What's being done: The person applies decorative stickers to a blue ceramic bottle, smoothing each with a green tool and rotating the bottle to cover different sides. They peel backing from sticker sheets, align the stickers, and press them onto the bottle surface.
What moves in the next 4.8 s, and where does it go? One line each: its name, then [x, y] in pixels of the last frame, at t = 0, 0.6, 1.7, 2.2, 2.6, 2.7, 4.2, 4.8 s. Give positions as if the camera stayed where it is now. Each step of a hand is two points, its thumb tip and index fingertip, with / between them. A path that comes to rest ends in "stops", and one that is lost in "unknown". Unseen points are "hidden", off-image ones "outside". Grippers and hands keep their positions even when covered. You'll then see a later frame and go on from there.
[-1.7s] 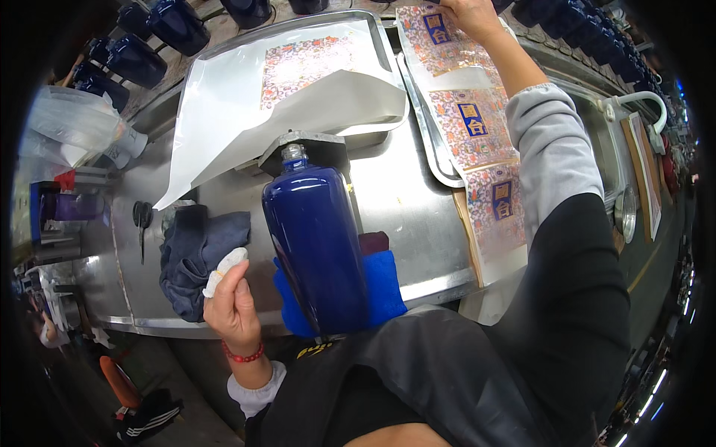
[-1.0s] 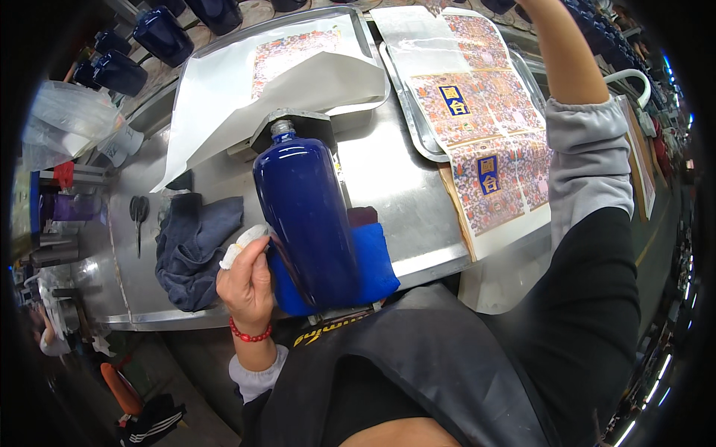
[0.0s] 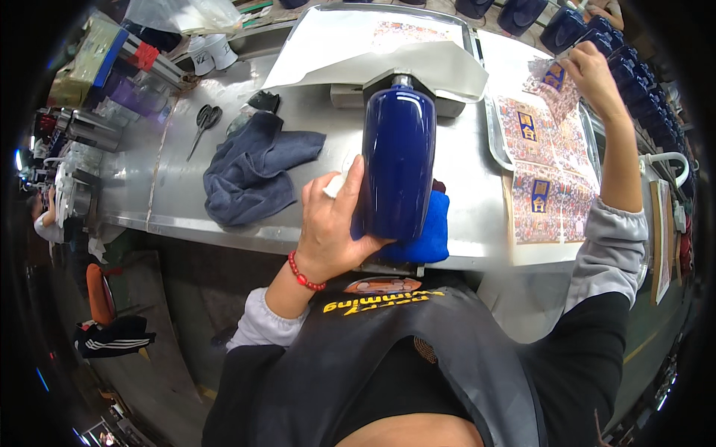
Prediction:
floral decal with blue and gold label: [553, 86] [552, 109] [509, 177] [492, 236] [406, 176] [405, 170] [402, 162] [400, 161]
left hand: [396, 238]/[358, 156] [395, 218]/[366, 148] [414, 239]/[364, 146] [422, 171]/[427, 152] [389, 123]/[386, 124] [381, 115]/[378, 122] [394, 175]/[374, 108] [385, 221]/[375, 119]
right hand: [565, 58]/[572, 56] [577, 70]/[588, 79] [532, 140]/[566, 152] [539, 199]/[569, 201] [441, 128]/[449, 132] [433, 124]/[443, 125] [421, 164]/[430, 116] [419, 218]/[428, 135]

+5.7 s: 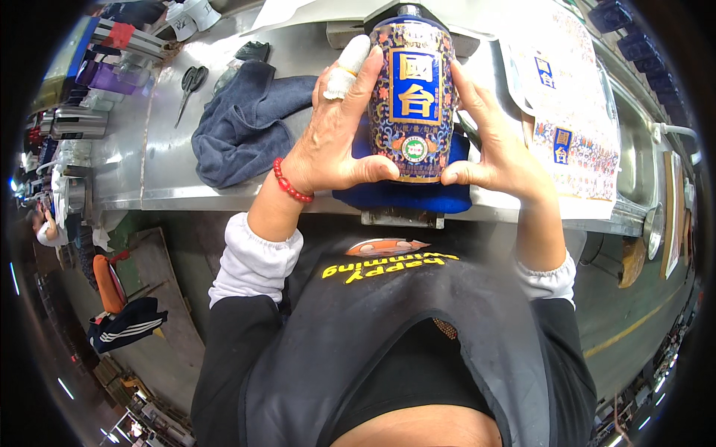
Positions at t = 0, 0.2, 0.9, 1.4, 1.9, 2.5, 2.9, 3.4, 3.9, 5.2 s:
green scraper card: hidden hidden hidden [473, 119] [473, 119] [473, 119] [473, 119] [473, 119] [473, 119] [437, 122]
left hand: [396, 182]/[374, 54] [395, 151]/[364, 46] [404, 143]/[366, 42] [398, 161]/[377, 54] [394, 178]/[373, 51] [400, 164]/[375, 43] [400, 154]/[371, 38] [401, 151]/[374, 35] [392, 175]/[381, 45] [411, 197]/[374, 69]
right hand: [439, 191]/[450, 67] [439, 172]/[459, 55] [438, 170]/[455, 47] [442, 172]/[453, 55] [439, 187]/[452, 55] [436, 180]/[451, 49] [440, 172]/[452, 45] [439, 164]/[451, 41] [441, 185]/[453, 47] [429, 145]/[437, 133]

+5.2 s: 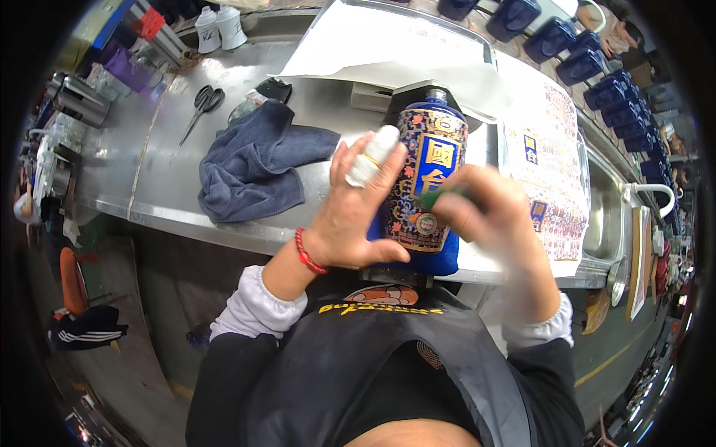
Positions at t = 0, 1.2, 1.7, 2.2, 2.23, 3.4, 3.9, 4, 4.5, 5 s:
floral decal with blue and gold label: [432, 179] [434, 177] [413, 175] [404, 170] [404, 169] [415, 158] [420, 145] [422, 176] [421, 173] [416, 151]
green scraper card: [443, 199] [463, 198] [485, 176] [481, 203] [480, 205] [456, 232] [451, 222] [448, 216] [447, 216] [448, 232]
left hand: [413, 260]/[398, 143] [414, 172]/[392, 119] [416, 257]/[400, 155] [409, 250]/[397, 157] [409, 249]/[396, 158] [453, 296]/[457, 194] [463, 273]/[458, 163] [460, 261]/[445, 142] [455, 222]/[420, 117] [470, 211]/[443, 112]
right hand: [436, 219]/[444, 210] [461, 173]/[468, 181] [491, 158]/[486, 151] [484, 198]/[493, 167] [480, 203]/[490, 171] [452, 229]/[474, 185] [447, 231]/[470, 186] stops

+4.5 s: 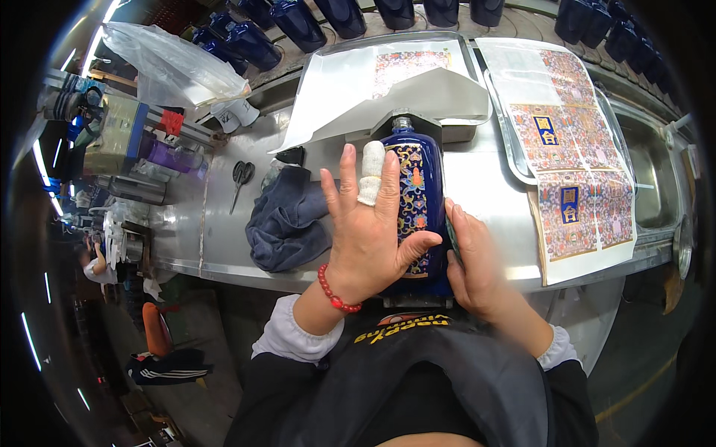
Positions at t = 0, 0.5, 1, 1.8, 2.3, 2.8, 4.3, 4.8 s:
floral decal with blue and gold label: [405, 203] [395, 184] [385, 165] [398, 203] [407, 206] [409, 200] [424, 204] [424, 201]
green scraper card: [452, 235] [457, 250] [450, 228] [489, 223] [449, 267] [443, 262] [470, 250] [447, 258]
left hand: [445, 243]/[387, 152] [464, 227]/[409, 138] [467, 252]/[421, 155] [410, 267]/[382, 204] [407, 272]/[387, 193] [414, 276]/[376, 194] [413, 274]/[377, 197] unknown
right hand: [458, 251]/[454, 203] [458, 253]/[454, 204] [457, 251]/[454, 203] [478, 225]/[480, 194] [458, 293]/[447, 283] [457, 278]/[445, 269] [472, 239]/[471, 221] [451, 248]/[440, 211]

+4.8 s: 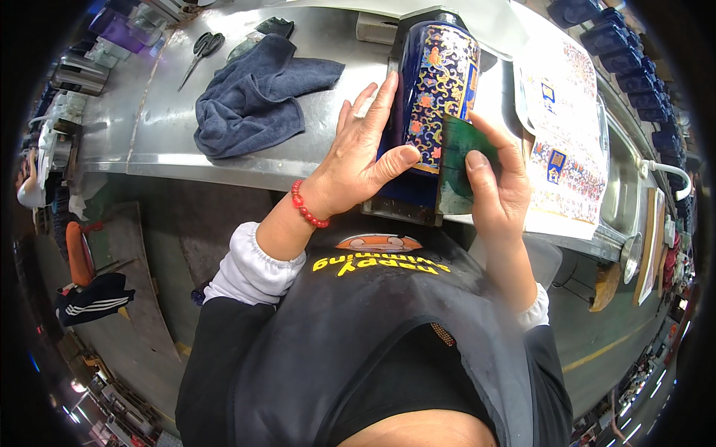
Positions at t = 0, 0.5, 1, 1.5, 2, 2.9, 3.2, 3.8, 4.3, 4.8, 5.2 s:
blue ceramic bottle: [436, 99] [436, 98] [440, 87] [441, 92] [440, 92] [436, 99] [435, 97] [436, 99] [430, 96] [438, 93] [436, 84]
floral decal with blue and gold label: [449, 100] [449, 98] [451, 90] [452, 91] [451, 94] [449, 101] [449, 97] [450, 101] [437, 99] [443, 99] [440, 88]
green scraper card: [464, 165] [472, 146] [484, 135] [489, 122] [455, 117] [430, 219] [444, 188] [464, 177] [459, 182] [480, 94] [504, 111]
right hand: [471, 156]/[469, 114] [483, 140]/[486, 100] [496, 127]/[500, 93] [499, 113]/[502, 83] [479, 132]/[470, 110] [455, 216]/[446, 194] [456, 209]/[441, 187] [468, 193]/[464, 167] [463, 200]/[468, 177] [480, 77]/[480, 75] [494, 118]/[502, 105]

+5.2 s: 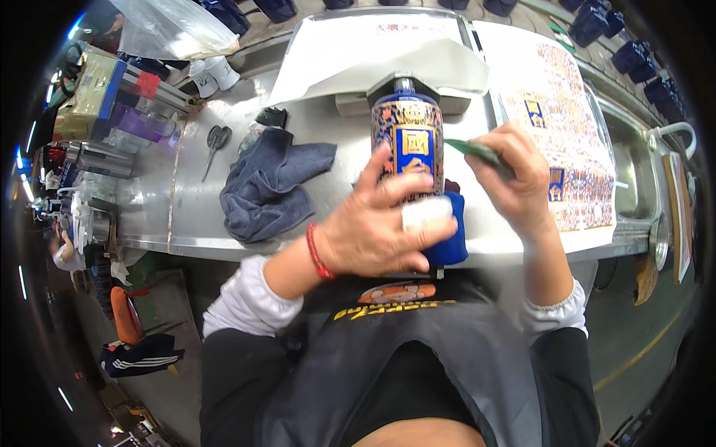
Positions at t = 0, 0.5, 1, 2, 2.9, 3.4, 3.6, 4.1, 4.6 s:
floral decal with blue and gold label: [412, 156] [413, 179] [405, 169] [390, 166] [394, 164] [391, 163] [392, 163] [392, 165] [394, 170]
green scraper card: [480, 155] [379, 151] [410, 180] [446, 177] [456, 180] [446, 211] [463, 192] [455, 174] [427, 149]
left hand: [430, 270]/[445, 229] [414, 246]/[378, 188] [415, 243]/[371, 179] [408, 240]/[359, 170] [402, 243]/[421, 214] [407, 238]/[396, 193] [404, 238]/[396, 195] [407, 241]/[393, 196] [413, 239]/[370, 166]
right hand: [473, 165]/[475, 151] [392, 155]/[390, 141] [428, 184]/[418, 178] [453, 165]/[447, 142] [462, 164]/[456, 146] [446, 202]/[453, 176] [462, 175]/[462, 152] [458, 159]/[457, 138] [461, 163]/[448, 151]

